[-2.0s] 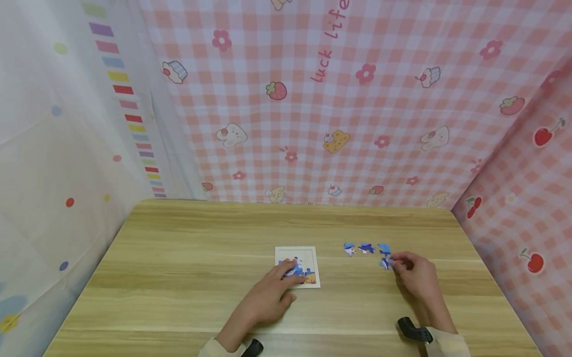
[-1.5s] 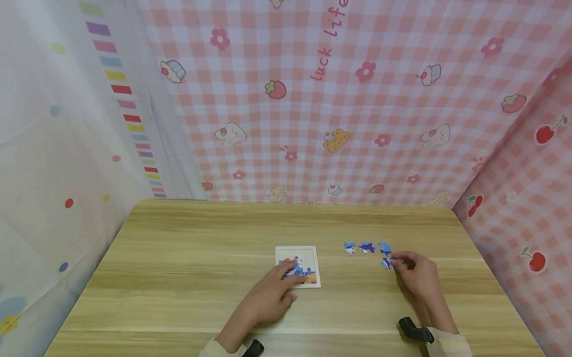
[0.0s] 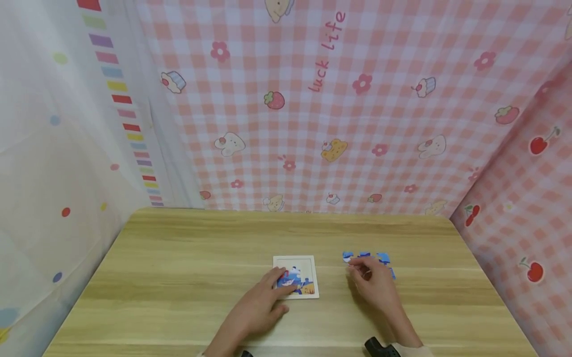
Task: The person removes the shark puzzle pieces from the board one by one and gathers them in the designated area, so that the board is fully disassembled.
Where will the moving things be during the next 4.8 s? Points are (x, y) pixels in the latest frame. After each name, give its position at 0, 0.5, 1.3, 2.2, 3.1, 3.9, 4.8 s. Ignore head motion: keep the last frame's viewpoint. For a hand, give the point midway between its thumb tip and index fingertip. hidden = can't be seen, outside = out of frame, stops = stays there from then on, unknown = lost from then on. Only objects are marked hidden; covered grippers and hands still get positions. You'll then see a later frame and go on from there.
light blue and white puzzle piece: (294, 275) (294, 275) (294, 275) (294, 276) (294, 271) (295, 270) (331, 264)
right hand: (346, 263) (325, 263) (299, 270) (296, 271) (296, 267) (297, 266) (332, 259)

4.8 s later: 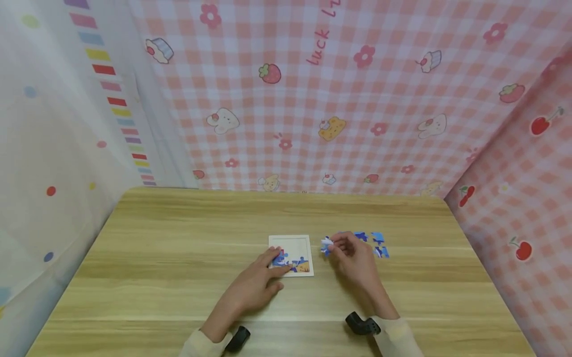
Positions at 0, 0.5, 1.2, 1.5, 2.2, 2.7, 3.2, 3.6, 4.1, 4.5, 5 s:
light blue and white puzzle piece: (327, 246) (346, 242) (363, 249) stops
right hand: (327, 241) (347, 238) (363, 242) (363, 243) (362, 243) (346, 242) (326, 243) (309, 244) (287, 249) (281, 251) (282, 251)

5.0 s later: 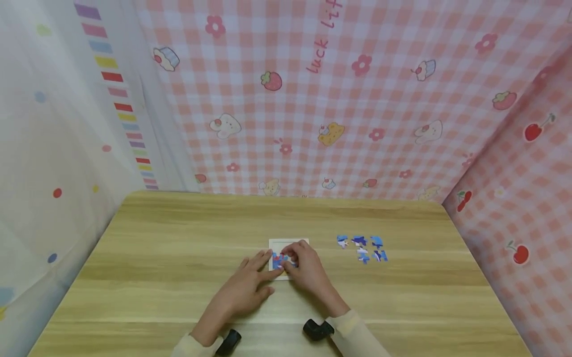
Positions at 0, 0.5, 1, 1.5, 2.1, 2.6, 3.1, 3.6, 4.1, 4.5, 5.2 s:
red and blue puzzle piece: (279, 260) (279, 260) (278, 259) (291, 252) (310, 252) (327, 250) (342, 251) (345, 253) stops
right hand: (282, 253) (282, 254) (282, 252) (293, 247) (313, 247) (328, 245) (342, 245) (344, 246) (344, 247) (351, 240) (320, 253)

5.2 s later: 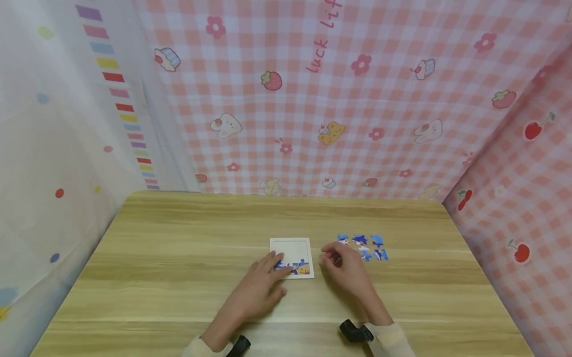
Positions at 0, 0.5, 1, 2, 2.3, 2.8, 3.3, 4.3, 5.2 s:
orange and blue corner puzzle piece: (304, 268) (303, 267) (304, 267) (305, 268) (308, 267) (329, 262) (354, 261) (385, 272) hidden
right hand: (320, 252) (302, 259) (302, 263) (303, 260) (308, 259) (330, 255) (354, 254) (381, 262) (359, 258)

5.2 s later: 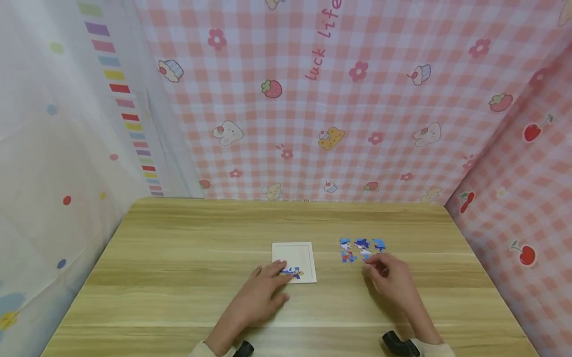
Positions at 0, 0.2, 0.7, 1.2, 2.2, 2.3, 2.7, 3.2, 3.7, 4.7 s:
dark blue and yellow puzzle piece: (296, 273) (296, 273) (296, 273) (296, 273) (294, 272) (295, 273) (309, 269) (335, 265) (359, 267) (370, 274)
left hand: (289, 279) (286, 274) (280, 258) stops
right hand: (362, 262) (351, 261) (325, 261) (301, 265) (296, 269) (298, 269) (312, 264) (337, 260) (361, 262) (369, 266)

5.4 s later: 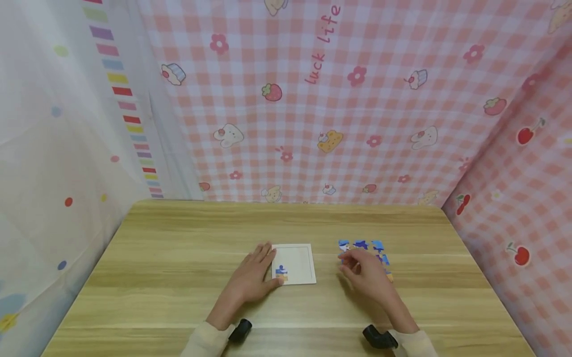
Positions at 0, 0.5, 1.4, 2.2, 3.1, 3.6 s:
blue and sandy corner puzzle piece: (282, 273) (282, 273) (282, 274) (282, 273) (326, 265) (348, 269)
right hand: (336, 260) (307, 260) (283, 271) (283, 270) (325, 260) (346, 263)

